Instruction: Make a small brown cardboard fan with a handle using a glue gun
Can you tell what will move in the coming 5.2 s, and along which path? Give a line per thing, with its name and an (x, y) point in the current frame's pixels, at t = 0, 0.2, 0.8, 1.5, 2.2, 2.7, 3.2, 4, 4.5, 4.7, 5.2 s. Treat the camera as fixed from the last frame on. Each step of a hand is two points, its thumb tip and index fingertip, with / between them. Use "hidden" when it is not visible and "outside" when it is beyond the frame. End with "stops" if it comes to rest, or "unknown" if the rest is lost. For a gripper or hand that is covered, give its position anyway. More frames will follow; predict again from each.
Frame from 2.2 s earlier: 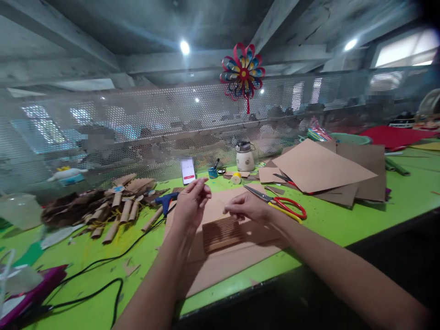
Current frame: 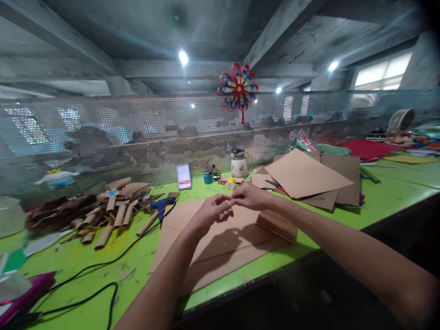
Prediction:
pleated brown cardboard piece: (278, 226) (278, 226) (266, 226) (228, 237) (214, 249) stops
red and yellow handled scissors: (268, 207) (268, 207) (268, 207) (268, 207) (262, 211) (248, 216) (242, 221) (245, 217) (247, 216) (246, 217) (245, 220)
thin yellow string: (228, 201) (230, 202) (191, 223) (204, 210) (213, 203) (199, 213) (197, 209) (206, 204) (201, 203) stops
left hand: (236, 202)/(235, 204) (234, 205)/(230, 209) (180, 184)/(183, 185) (209, 197)/(209, 202) (212, 195)/(210, 199) (203, 192)/(204, 195) (198, 189)/(199, 191) (206, 191)/(206, 194) (200, 190)/(200, 193) stops
right hand: (231, 203)/(237, 209) (235, 197)/(238, 203) (262, 236)/(252, 215) (225, 216)/(215, 212) (265, 216)/(257, 204) (241, 211)/(238, 213) (238, 201)/(231, 220) (240, 199)/(235, 219) (240, 199)/(232, 217) (239, 200)/(230, 220) (239, 200)/(229, 223)

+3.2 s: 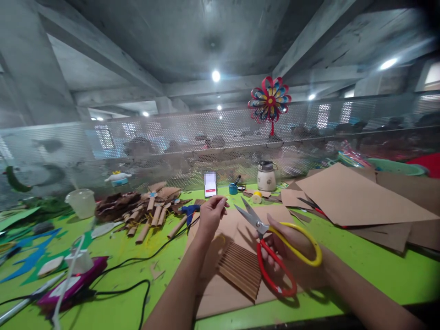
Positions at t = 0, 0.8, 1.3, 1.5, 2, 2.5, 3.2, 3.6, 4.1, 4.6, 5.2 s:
red and yellow handled scissors: (276, 245) (279, 241) (281, 240) (280, 242) (279, 245) (278, 245) (283, 231) (282, 231) (283, 235) (304, 217) (326, 221)
thin yellow string: (225, 220) (235, 217) (230, 215) (230, 216) (230, 215) (235, 213) (234, 219) (238, 222) (234, 221) (232, 221) (244, 227)
left hand: (227, 200)/(227, 202) (235, 204)/(235, 207) (229, 201)/(228, 204) (230, 201)/(229, 204) (229, 202)/(229, 205) (233, 203)/(233, 206) (234, 209)/(233, 215) (239, 214)/(238, 220) (235, 213)/(234, 219) (228, 207)/(228, 213) (244, 209)/(248, 211)
right hand: (269, 219)/(261, 239) (271, 217)/(265, 239) (271, 217)/(263, 237) (270, 218)/(260, 239) (270, 217)/(259, 242) (268, 219)/(262, 245) (285, 205)/(265, 217) (284, 207)/(264, 217) (281, 211)/(266, 224) (294, 208)/(290, 207) (233, 232)/(237, 232)

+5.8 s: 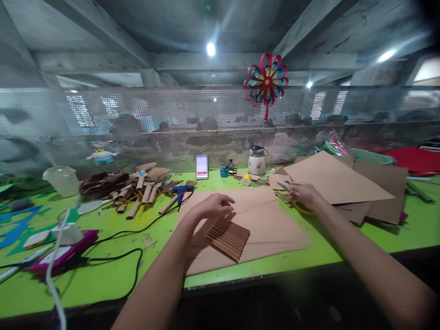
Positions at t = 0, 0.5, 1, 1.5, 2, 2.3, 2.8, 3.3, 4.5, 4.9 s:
pleated brown cardboard piece: (228, 238) (228, 238) (228, 232) (233, 233) (237, 230) stops
thin yellow string: (244, 206) (234, 216) (230, 214) (233, 213) (234, 208) (235, 206) (239, 208) (239, 206) (239, 241) (238, 242)
left hand: (232, 211)/(235, 204) (229, 219)/(232, 215) (226, 215)/(229, 215) (230, 215)/(231, 214) (217, 211)/(219, 210) (216, 209)/(218, 214) (229, 202)/(229, 193) (227, 205)/(229, 208) (217, 243)/(213, 254) (215, 246)/(214, 254)

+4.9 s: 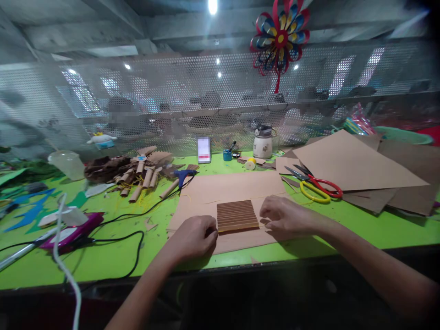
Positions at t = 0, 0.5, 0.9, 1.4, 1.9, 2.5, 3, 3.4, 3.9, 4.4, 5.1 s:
pleated brown cardboard piece: (237, 216) (235, 218) (232, 217) (231, 197) (235, 174) (226, 179) (229, 181) (229, 185) (230, 186) (231, 185) (231, 188)
thin yellow string: (237, 230) (227, 234) hidden hidden hidden hidden hidden hidden hidden hidden hidden
left hand: (213, 233)/(212, 241) (206, 233)/(204, 240) (210, 225)/(213, 226) (207, 194)/(210, 188) (225, 166)/(234, 163) (225, 175)/(227, 176) (229, 178)/(228, 182) (228, 179)/(229, 182) (231, 181)/(230, 185) (236, 185)/(235, 185) (234, 186)/(234, 187)
right hand: (269, 224)/(264, 220) (241, 239)/(237, 216) (244, 222)/(238, 215) (239, 201)/(236, 201) (233, 176)/(236, 175) (228, 188)/(228, 180) (230, 186)/(231, 189) (230, 188)/(231, 193) (230, 193)/(234, 196) stops

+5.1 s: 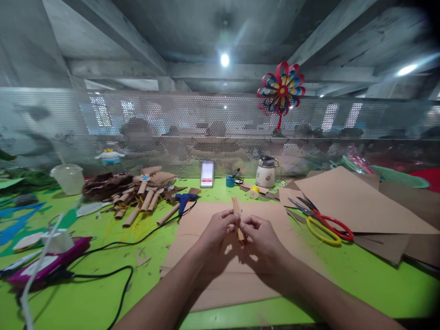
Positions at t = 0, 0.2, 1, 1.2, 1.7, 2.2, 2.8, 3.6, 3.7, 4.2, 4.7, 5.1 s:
pleated brown cardboard piece: (238, 220) (237, 221) (236, 219) (236, 220) (234, 220) (234, 221) (224, 215) (250, 241) (250, 241) (250, 242) (248, 240) (245, 236)
thin yellow string: hidden hidden hidden hidden hidden (235, 236) (224, 241) (239, 264) (239, 265) (238, 269) (238, 271) (241, 260)
right hand: (238, 222)/(241, 230) (237, 223)/(241, 231) (237, 220)/(239, 231) (237, 223)/(238, 231) (236, 225)/(240, 233) (236, 227)/(239, 234) (228, 250)/(238, 266) (257, 213)/(257, 217) (257, 215)/(259, 217) (254, 212)/(255, 216) (254, 211)/(258, 216) (254, 206)/(256, 218)

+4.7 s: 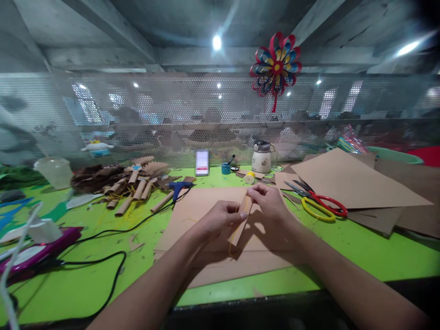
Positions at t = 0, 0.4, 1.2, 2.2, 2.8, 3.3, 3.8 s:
pleated brown cardboard piece: (241, 220) (237, 216) (231, 212) (224, 208) (215, 202) stops
thin yellow string: (230, 249) (233, 239) (230, 234) (225, 220) (218, 222) (220, 226) (227, 211)
left hand: (250, 216)/(248, 220) (247, 212)/(245, 214) (232, 197)/(227, 206) (229, 195)/(224, 201) (217, 188)/(214, 191) (217, 188)/(212, 193) (219, 189)/(212, 196)
right hand: (247, 191)/(251, 196) (247, 187)/(249, 199) (229, 216)/(241, 227) (224, 221)/(230, 228) (218, 236)/(236, 246) (229, 248)/(244, 253) (236, 212)/(251, 221)

